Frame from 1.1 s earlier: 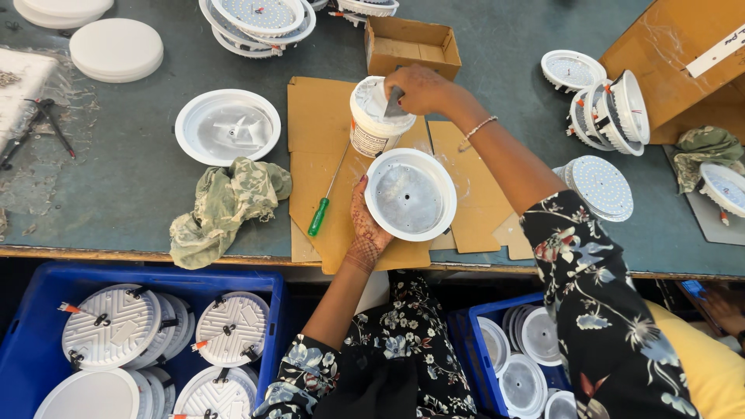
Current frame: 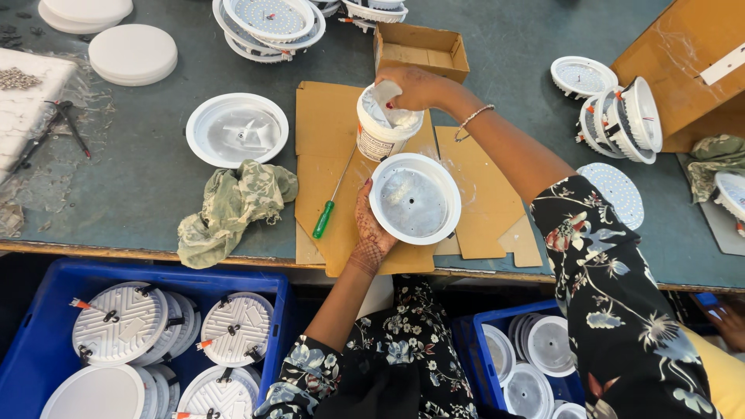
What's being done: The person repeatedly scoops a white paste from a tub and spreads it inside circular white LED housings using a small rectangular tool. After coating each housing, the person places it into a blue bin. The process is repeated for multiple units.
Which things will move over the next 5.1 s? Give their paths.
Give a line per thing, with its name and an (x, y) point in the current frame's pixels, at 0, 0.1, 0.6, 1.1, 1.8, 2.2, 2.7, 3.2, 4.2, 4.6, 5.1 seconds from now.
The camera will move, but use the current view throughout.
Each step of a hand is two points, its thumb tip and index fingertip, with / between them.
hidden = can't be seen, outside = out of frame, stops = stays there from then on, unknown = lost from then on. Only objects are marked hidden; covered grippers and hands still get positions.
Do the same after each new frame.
round white LED housing: (414, 199) (415, 198) (413, 198) (413, 198) (421, 202) (439, 225) (440, 234) (440, 227) (442, 234) (438, 235) (433, 234)
small rectangular metal scraper: (387, 94) (387, 91) (413, 93) (438, 176) (436, 219) (465, 211) (460, 220) (434, 246) (439, 263) (449, 249) (454, 234)
left hand: (367, 180)/(393, 171) (367, 181)/(393, 171) (367, 181)/(394, 171) (370, 186)/(397, 175) (385, 190)/(407, 179) (430, 211)/(428, 186) (440, 208)/(439, 193) (433, 188)/(440, 195) (438, 207)/(434, 192) (433, 209)/(428, 192) (424, 206)/(422, 191)
right hand: (386, 110)/(375, 87) (385, 107)/(382, 83) (411, 95)/(421, 81) (449, 190)/(447, 170) (445, 235)/(443, 220) (463, 207)/(463, 216) (453, 222)/(454, 203) (445, 272)/(424, 256) (435, 271)/(439, 244) (449, 252)/(444, 236) (450, 233)/(442, 218)

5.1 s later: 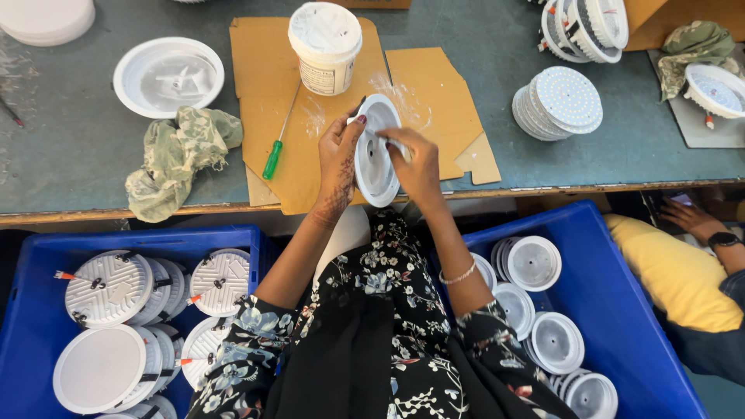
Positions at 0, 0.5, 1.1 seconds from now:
left hand: (360, 120)/(362, 108) (357, 125)/(360, 111) (363, 137)/(362, 118)
right hand: (392, 146)/(382, 131) (403, 144)/(400, 129) (400, 152)/(405, 154)

